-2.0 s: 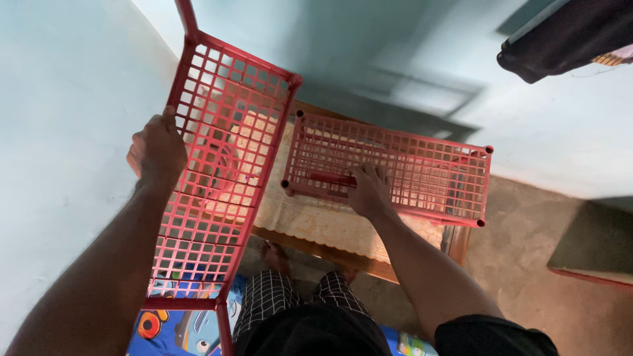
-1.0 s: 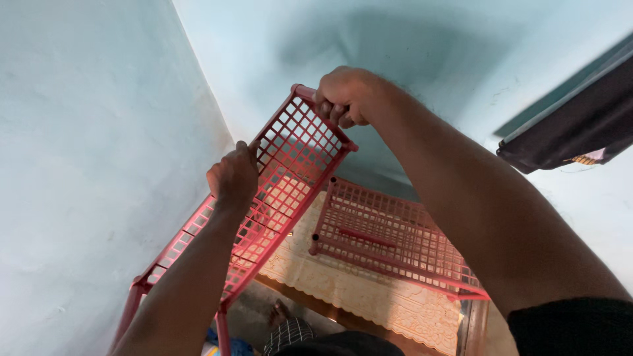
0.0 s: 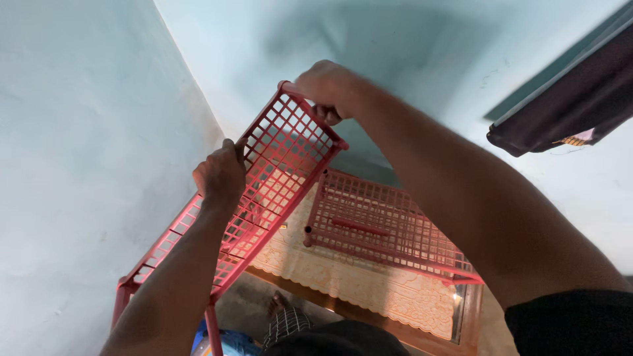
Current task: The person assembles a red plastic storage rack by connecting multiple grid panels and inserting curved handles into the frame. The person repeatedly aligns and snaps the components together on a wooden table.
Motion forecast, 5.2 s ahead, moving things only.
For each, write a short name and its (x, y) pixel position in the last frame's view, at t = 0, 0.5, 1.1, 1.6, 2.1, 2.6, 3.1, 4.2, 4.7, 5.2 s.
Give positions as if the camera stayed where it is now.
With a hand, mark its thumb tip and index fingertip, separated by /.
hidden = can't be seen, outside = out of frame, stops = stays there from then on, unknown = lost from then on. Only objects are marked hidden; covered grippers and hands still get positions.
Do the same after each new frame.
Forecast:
red plastic grid panel: (247, 198) (252, 206) (248, 210) (248, 215) (234, 234) (228, 211) (309, 176) (263, 123) (247, 119) (228, 127)
red plastic tube: (309, 95) (311, 97) (314, 105) (327, 108) (367, 212) (365, 220) hidden (367, 223) stops
red plastic tube: (214, 333) (219, 345) (206, 349) outside outside (316, 345) (433, 269) (377, 201) (369, 184) (405, 180)
red plastic tube: (120, 309) (113, 327) (102, 332) (146, 348) outside outside (324, 325) (325, 262) (316, 245) (310, 246)
left hand: (243, 143)/(232, 157) (248, 147)/(238, 161) (246, 150)/(235, 165) (233, 159)/(227, 169) (203, 173)/(202, 193) (179, 165)/(191, 188) (246, 138)/(262, 155) (264, 169)/(259, 158) (252, 159)/(244, 150) (241, 170)/(234, 163)
right hand: (295, 95)/(306, 105) (311, 110)/(321, 96) (305, 94)/(313, 113) (336, 120)/(342, 113) (383, 222)/(380, 210) (375, 227)/(376, 210) (378, 196)/(375, 193) (375, 205)/(384, 213) (375, 193)/(384, 191) (414, 186)/(417, 188)

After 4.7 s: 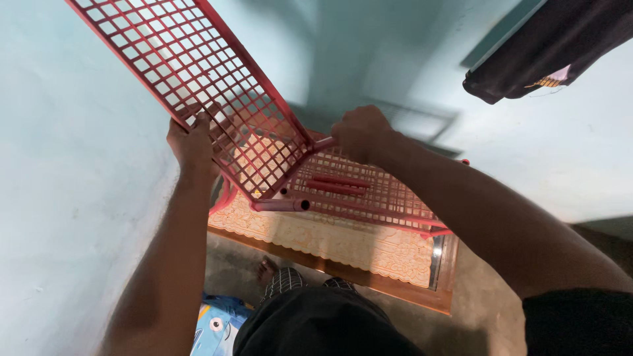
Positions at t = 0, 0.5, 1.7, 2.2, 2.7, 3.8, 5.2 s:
red plastic grid panel: (193, 69) (172, 79) (219, 89) (251, 76) (245, 74) (179, 153) (318, 81)
red plastic tube: (336, 140) (375, 136) hidden hidden hidden (334, 158) (334, 158)
red plastic tube: (281, 206) (277, 207) (337, 186) (360, 179) (357, 183) (338, 149) hidden
left hand: (204, 116)/(194, 105) (193, 129)/(185, 121) (247, 128)/(242, 123) (276, 116)/(268, 107) (271, 116)/(264, 108) (189, 185)/(179, 178) (323, 80)/(286, 74)
right hand: (342, 149)/(351, 147) (383, 140)/(387, 143) (340, 137)/(354, 169) (364, 176)/(369, 182) (372, 194)/(371, 187) (346, 156)/(349, 151) (359, 122)/(361, 123)

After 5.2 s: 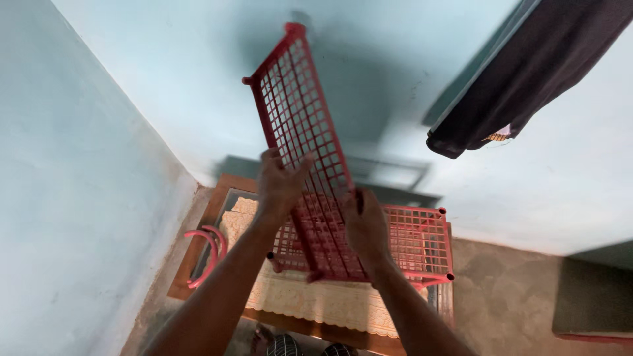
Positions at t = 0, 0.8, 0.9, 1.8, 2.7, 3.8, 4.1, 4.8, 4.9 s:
red plastic grid panel: (307, 158) (280, 180) (270, 180) (193, 270) (212, 252) (243, 229) (258, 256) (317, 236) (328, 243)
red plastic tube: hidden hidden hidden (340, 219) (336, 193) (303, 159) (315, 185) (308, 111) (321, 115)
left hand: (311, 158)/(276, 152) (292, 200)/(282, 186) (267, 204)/(250, 193) (161, 279)/(170, 271) (177, 261)/(186, 256) (207, 237)/(214, 224) (185, 183)/(205, 176) (269, 144)/(280, 143) (285, 145)/(297, 144)
right hand: (349, 194)/(350, 193) (331, 231)/(337, 220) (333, 225)/(338, 212) (266, 253)/(266, 258) (338, 201)/(344, 191) (284, 174)/(299, 178) (296, 196)/(304, 207) (313, 117)/(325, 126) (331, 117)/(342, 123)

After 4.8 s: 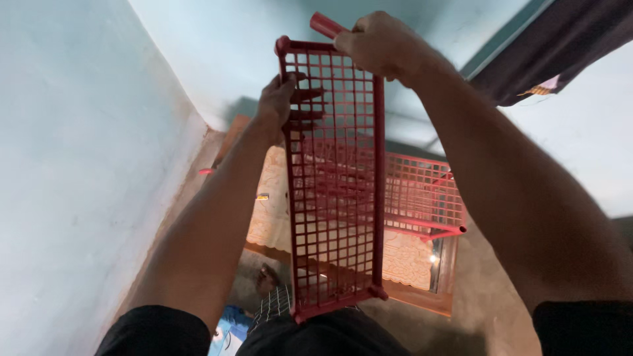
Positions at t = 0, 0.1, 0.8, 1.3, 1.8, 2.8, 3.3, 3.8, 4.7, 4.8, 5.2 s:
red plastic grid panel: (334, 178) (344, 185) (353, 199) (353, 198) (352, 203) (340, 199) (333, 204) (295, 207) (280, 206) (287, 205) (303, 197)
red plastic tube: (345, 172) (345, 172) (345, 172) (345, 172) (345, 172) (345, 172) (345, 172) (345, 172) (351, 122) (354, 106) (364, 70)
red plastic tube: (341, 34) (354, 41) (350, 45) (342, 45) (345, 50) (328, 62) (309, 68) (234, 77) (213, 90) (223, 84) (258, 62)
left hand: (291, 77)/(301, 78) (308, 80)/(319, 81) (331, 89)/(337, 93) (328, 88)/(335, 90) (327, 94)/(335, 99) (314, 99)/(320, 101) (303, 104)/(309, 103) (249, 128)/(255, 126) (228, 135)/(236, 132) (236, 129)/(244, 126) (261, 112)/(269, 111)
right hand: (344, 44)/(355, 57) (363, 46)/(373, 55) (364, 45)/(371, 36) (348, 50)/(353, 40) (349, 58)/(360, 35) (343, 75)/(346, 59) (323, 78)/(328, 62) (376, 26)/(379, 42) (358, 130)/(353, 125) (365, 115)/(353, 109) (382, 75)/(379, 77)

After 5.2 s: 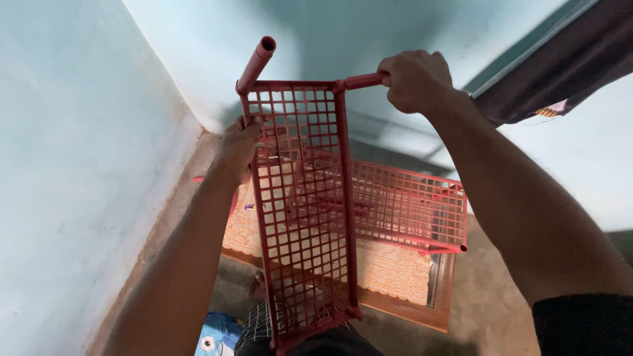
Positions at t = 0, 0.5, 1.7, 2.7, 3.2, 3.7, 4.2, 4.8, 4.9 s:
red plastic grid panel: (302, 208) (312, 204) (289, 227) (320, 234) (331, 244) (326, 249) (317, 246) (320, 254) (314, 249)
red plastic tube: (374, 80) (374, 74) (349, 113) (410, 162) (413, 176) (403, 181) (410, 190) (389, 188) (390, 183)
red plastic tube: (256, 64) (281, 60) (270, 207) (300, 229) (292, 244) (301, 257) (286, 261) (285, 268) (276, 261)
left hand: (259, 118)/(267, 116) (272, 112)/(281, 109) (178, 103)/(270, 121) (322, 177)/(359, 137) (324, 191)/(361, 152) (322, 197)/(352, 163) (313, 199)/(343, 163) (310, 204)/(338, 159) (306, 200)/(334, 154)
right hand: (388, 82)/(386, 84) (387, 80)/(385, 73) (344, 106)/(362, 108) (391, 156)/(390, 163) (388, 173)/(396, 167) (387, 176)/(391, 191) (383, 181)/(378, 190) (373, 187)/(378, 191) (370, 178)/(375, 187)

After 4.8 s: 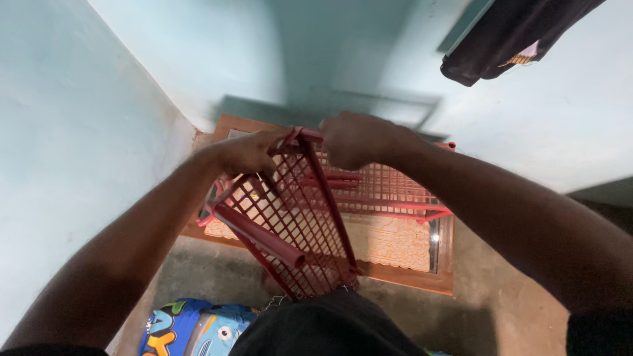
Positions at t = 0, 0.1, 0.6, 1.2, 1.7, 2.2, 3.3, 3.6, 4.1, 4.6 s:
red plastic grid panel: (292, 220) (285, 215) (283, 184) (232, 142) (182, 182) (177, 195) (195, 73) (197, 63) (192, 59) (178, 58)
red plastic tube: (337, 178) (337, 178) (337, 178) (337, 178) (337, 178) (337, 176) (287, 154) (291, 148) (316, 124) (293, 150)
red plastic tube: (334, 141) (332, 135) (300, 52) (211, 54) (149, 55) (147, 68) hidden hidden hidden hidden
red plastic tube: (259, 235) (250, 229) (172, 169) (72, 51) (41, 81) (40, 90) hidden hidden hidden hidden
left hand: (276, 173)/(300, 129) (271, 169)/(296, 123) (236, 111)/(263, 59) (217, 192)/(221, 180) (191, 214)/(191, 198) (183, 221)/(180, 202) (202, 100)/(181, 68) (203, 90)/(181, 57) (199, 84)/(178, 55) (221, 126)/(188, 80)
right hand: (332, 149)/(339, 152) (326, 139)/(334, 149) (320, 160)/(319, 174) (261, 101)/(262, 119) (301, 138)/(304, 139) (338, 177)/(334, 172) (305, 148)/(305, 148) (302, 140)/(306, 145) (287, 171)/(291, 168) (258, 200)/(264, 190)

